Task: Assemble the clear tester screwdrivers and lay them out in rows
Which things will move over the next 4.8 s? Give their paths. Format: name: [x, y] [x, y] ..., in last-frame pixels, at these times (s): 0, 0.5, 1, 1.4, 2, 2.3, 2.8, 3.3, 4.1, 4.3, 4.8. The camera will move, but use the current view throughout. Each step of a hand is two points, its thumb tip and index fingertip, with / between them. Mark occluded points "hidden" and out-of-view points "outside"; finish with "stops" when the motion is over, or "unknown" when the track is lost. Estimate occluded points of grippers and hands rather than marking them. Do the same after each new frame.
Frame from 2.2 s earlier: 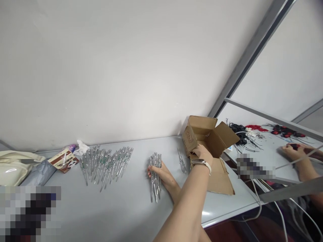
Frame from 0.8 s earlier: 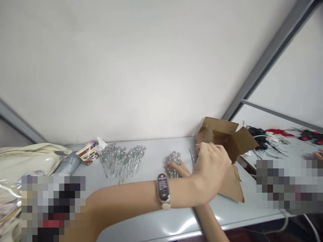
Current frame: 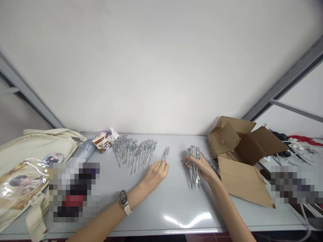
bunch of clear tester screwdrivers: [194, 167] [175, 159] [169, 159] [170, 159] [170, 159] [170, 159] [170, 159] stops
clear tester screwdriver: hidden hidden hidden hidden hidden hidden hidden hidden [177, 159] [177, 161] [184, 166]
left hand: [162, 165]/[166, 167] [159, 168]/[163, 163] [157, 168]/[162, 165] [157, 168]/[162, 163] [159, 167]/[165, 159] [168, 172]/[171, 163] [171, 177]/[172, 165] [171, 178]/[168, 170] [170, 185]/[165, 169] [169, 178]/[164, 166] [167, 167]/[166, 164]
right hand: [187, 157]/[190, 155] [168, 151]/[172, 146] [165, 148]/[171, 147] [167, 148]/[174, 143] [172, 146]/[175, 141] [174, 146]/[176, 141] [173, 147]/[174, 142] [178, 148]/[182, 143] [178, 151]/[182, 148] [178, 152]/[181, 147] [182, 153]/[182, 152]

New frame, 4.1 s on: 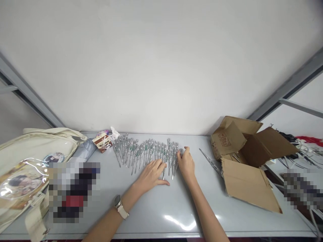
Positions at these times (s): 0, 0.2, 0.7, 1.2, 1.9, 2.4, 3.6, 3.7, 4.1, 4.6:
clear tester screwdriver: [210, 162] [210, 162] [210, 162] [210, 162] [181, 165] [168, 160] [169, 161] [170, 161] [167, 165] [164, 167]
clear tester screwdriver: [178, 160] [179, 162] [186, 167] [161, 162] [140, 159] [135, 161] stops
left hand: [171, 187]/[166, 170] [170, 179]/[165, 167] [169, 169]/[167, 165] [163, 162]/[164, 162] [144, 158]/[147, 157] [143, 158]/[145, 159] [144, 158]/[145, 163] [144, 159]/[145, 163] [144, 159]/[145, 164] [146, 160]/[142, 167]
right hand: [180, 152]/[183, 148] [179, 153]/[183, 148] [184, 154]/[184, 153] [189, 157]/[189, 157] [176, 162]/[176, 162] [170, 161]/[167, 161] [170, 161]/[167, 160] [170, 161]/[166, 161] [167, 165]/[164, 168] [165, 170]/[162, 167]

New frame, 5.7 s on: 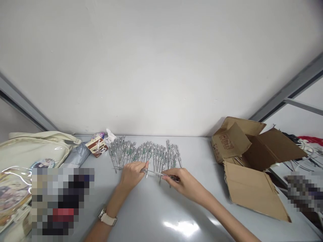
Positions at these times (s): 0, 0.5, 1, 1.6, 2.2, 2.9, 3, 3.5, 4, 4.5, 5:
clear tester screwdriver: [164, 175] [164, 175] [166, 175] [165, 175] [188, 162] [193, 158] [194, 158] [195, 161] stops
clear tester screwdriver: [131, 169] [131, 169] [132, 169] [130, 169] [121, 179] [121, 180] [121, 181] [117, 183] [116, 183] [116, 184] [110, 186]
left hand: [147, 162]/[142, 172] [147, 162]/[141, 172] [149, 170]/[144, 173] [147, 169]/[139, 175] [136, 180]/[130, 186] [135, 177]/[139, 176] [135, 179]/[139, 179] [131, 183]/[134, 179] [130, 185]/[131, 185] [132, 185]/[133, 184] [126, 186]/[130, 180]
right hand: [163, 176]/[160, 181] [165, 174]/[164, 177] [166, 175]/[164, 173] [169, 175]/[165, 171] [186, 162]/[184, 157] [195, 161]/[195, 156] [196, 160]/[196, 155] [143, 186]/[140, 182] [142, 189]/[138, 185] [140, 185]/[138, 185] [142, 186]/[140, 185]

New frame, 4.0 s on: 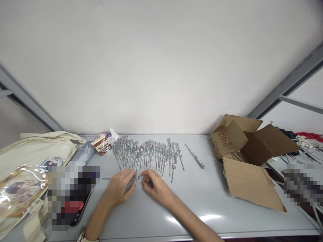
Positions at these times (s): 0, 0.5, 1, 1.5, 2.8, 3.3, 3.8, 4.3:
clear tester screwdriver: [121, 178] [121, 179] [116, 181] [117, 175] [110, 178] [116, 187] [118, 193] [113, 193]
small green tester insert: hidden hidden [139, 179] [138, 182] [132, 183] [132, 183] [129, 183] [124, 183]
left hand: [134, 180]/[135, 180] [136, 181]/[137, 179] [131, 181]/[134, 176] [120, 182]/[136, 174] [112, 180]/[124, 173] [122, 177]/[122, 170] [123, 183]/[123, 177] [119, 182]/[119, 177]
right hand: [146, 184]/[142, 180] [144, 180]/[142, 180] [146, 181]/[144, 181] [141, 186]/[138, 181] [138, 182]/[134, 182] [139, 184]/[135, 178] [132, 188]/[130, 184] [126, 188]/[127, 175]

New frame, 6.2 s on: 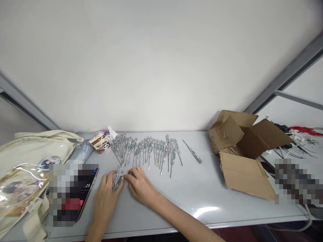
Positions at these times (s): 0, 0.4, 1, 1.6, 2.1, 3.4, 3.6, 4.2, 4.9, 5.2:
clear tester screwdriver: [193, 152] [193, 152] [193, 152] [193, 152] [193, 152] [192, 150] [193, 151] [195, 168] [188, 167] [190, 167]
clear tester screwdriver: hidden hidden hidden hidden [178, 147] [160, 163] [160, 163] [151, 159] stops
left hand: [122, 178]/[117, 173] [122, 177]/[117, 172] [119, 179]/[118, 174] [154, 170]/[157, 165] [166, 160]/[169, 161] [168, 158]/[163, 163] [168, 158]/[163, 162] [156, 155]/[161, 148] [156, 160]/[165, 158] [155, 162]/[163, 158]
right hand: [131, 182]/[123, 178] [133, 180]/[125, 178] [134, 180]/[126, 177] [184, 148]/[181, 145] [176, 145]/[179, 146] [190, 149]/[196, 146] [193, 152]/[194, 152] [191, 169]/[186, 166] [192, 170]/[183, 166] [193, 169]/[184, 165]

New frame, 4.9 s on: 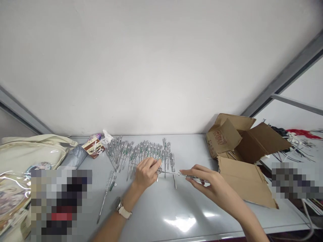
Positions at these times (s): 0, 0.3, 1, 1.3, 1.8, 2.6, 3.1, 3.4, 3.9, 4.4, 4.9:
clear tester screwdriver: [184, 175] [186, 175] [185, 177] [183, 177] [179, 176] [179, 175] [178, 172] [180, 171] [184, 165] [193, 162] [193, 162]
clear tester screwdriver: [147, 169] [146, 168] [147, 168] [146, 168] [145, 167] [144, 167] [144, 167] [145, 167] [144, 167] [143, 167] [140, 182]
left hand: [152, 166]/[161, 163] [151, 168]/[159, 163] [153, 167]/[159, 166] [152, 168]/[159, 166] [159, 162]/[156, 170] [157, 161]/[156, 169] [158, 162]/[157, 169] [158, 163]/[158, 168] [156, 160]/[155, 168] [155, 160]/[156, 167] [152, 175]/[151, 185]
right hand: [188, 177]/[179, 173] [189, 177]/[180, 172] [190, 178]/[180, 173] [184, 179]/[176, 168] [180, 178]/[174, 174] [177, 174]/[180, 183] [178, 173]/[179, 177] [178, 168]/[179, 171] [181, 163]/[180, 165] [178, 172]/[175, 168] [172, 180]/[170, 181]

